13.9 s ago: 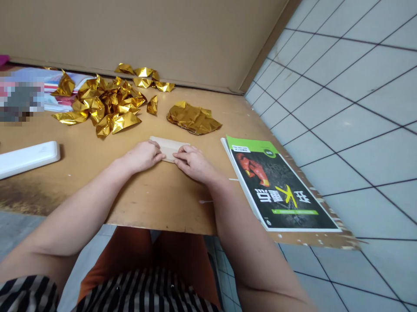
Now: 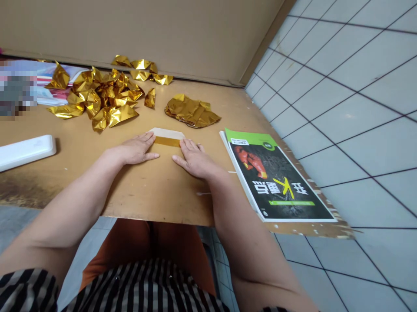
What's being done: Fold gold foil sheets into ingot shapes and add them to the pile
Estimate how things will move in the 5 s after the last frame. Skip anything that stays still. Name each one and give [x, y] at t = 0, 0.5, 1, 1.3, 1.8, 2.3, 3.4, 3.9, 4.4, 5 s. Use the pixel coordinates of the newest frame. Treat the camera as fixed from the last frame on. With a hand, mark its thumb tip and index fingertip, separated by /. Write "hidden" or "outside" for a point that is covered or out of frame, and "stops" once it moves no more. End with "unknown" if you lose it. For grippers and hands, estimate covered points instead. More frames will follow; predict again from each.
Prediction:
left hand: [159, 155]/[156, 137] [158, 155]/[155, 138] [148, 143]/[154, 143] [150, 143]/[153, 146] [154, 149]/[155, 152] [142, 146]/[145, 149] unknown
right hand: [170, 154]/[177, 141] [160, 158]/[167, 145] [177, 150]/[178, 154] [177, 149]/[178, 152] [152, 156]/[152, 145] [155, 156]/[154, 144] [162, 153]/[160, 148] [158, 151]/[156, 151] [161, 146]/[159, 148] [159, 150]/[152, 147]

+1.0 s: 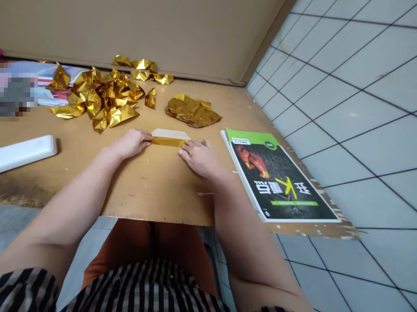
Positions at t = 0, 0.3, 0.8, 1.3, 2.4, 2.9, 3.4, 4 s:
left hand: [148, 143]/[154, 143] [150, 143]/[153, 146] [154, 149]/[155, 152] [143, 146]/[146, 149] unknown
right hand: [177, 149]/[178, 154] [177, 148]/[179, 152] [153, 156]/[153, 145] [156, 156]/[154, 144] [162, 153]/[160, 148] [159, 151]/[157, 151] [161, 145]/[159, 148] [159, 150]/[153, 147]

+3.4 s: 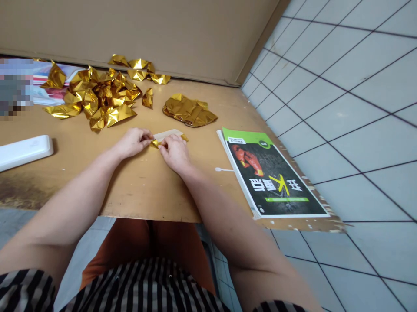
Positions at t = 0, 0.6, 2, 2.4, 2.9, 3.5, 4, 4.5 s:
gold foil sheet with tan paper backing: [165, 137] [164, 137] [166, 138] [166, 137] [166, 138] [169, 141] [169, 146] [168, 146]
left hand: [149, 142]/[152, 142] [148, 143]/[151, 140] [151, 146]/[154, 147] [154, 145]/[153, 148] [156, 142]/[156, 144] [155, 145]/[158, 145] stops
right hand: [159, 145]/[157, 147] [157, 150]/[151, 147] [158, 154]/[156, 151] [158, 153]/[156, 152] [157, 155]/[156, 153] [183, 143]/[178, 140] [180, 150]/[176, 148] [183, 156]/[173, 154]

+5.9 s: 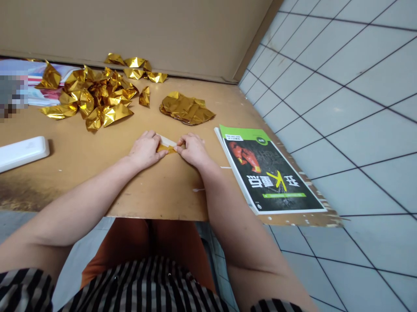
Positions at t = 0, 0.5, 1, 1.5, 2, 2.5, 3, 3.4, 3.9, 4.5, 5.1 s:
left hand: [165, 150]/[159, 147] [163, 149]/[158, 146] [148, 139]/[155, 132] [149, 139]/[155, 137] [149, 144]/[153, 146] [156, 145]/[161, 146] [156, 147]/[165, 146] [154, 145]/[165, 145] [166, 153]/[170, 145] [160, 150]/[161, 146] [156, 151]/[159, 147]
right hand: [174, 147]/[175, 148] [168, 148]/[167, 151] [170, 147]/[173, 144] [172, 147]/[171, 146] [177, 150]/[172, 155] [174, 148]/[171, 148] [160, 152]/[158, 141] [161, 155]/[159, 140] [163, 156]/[162, 141] [166, 158]/[162, 142] [151, 153]/[152, 138]

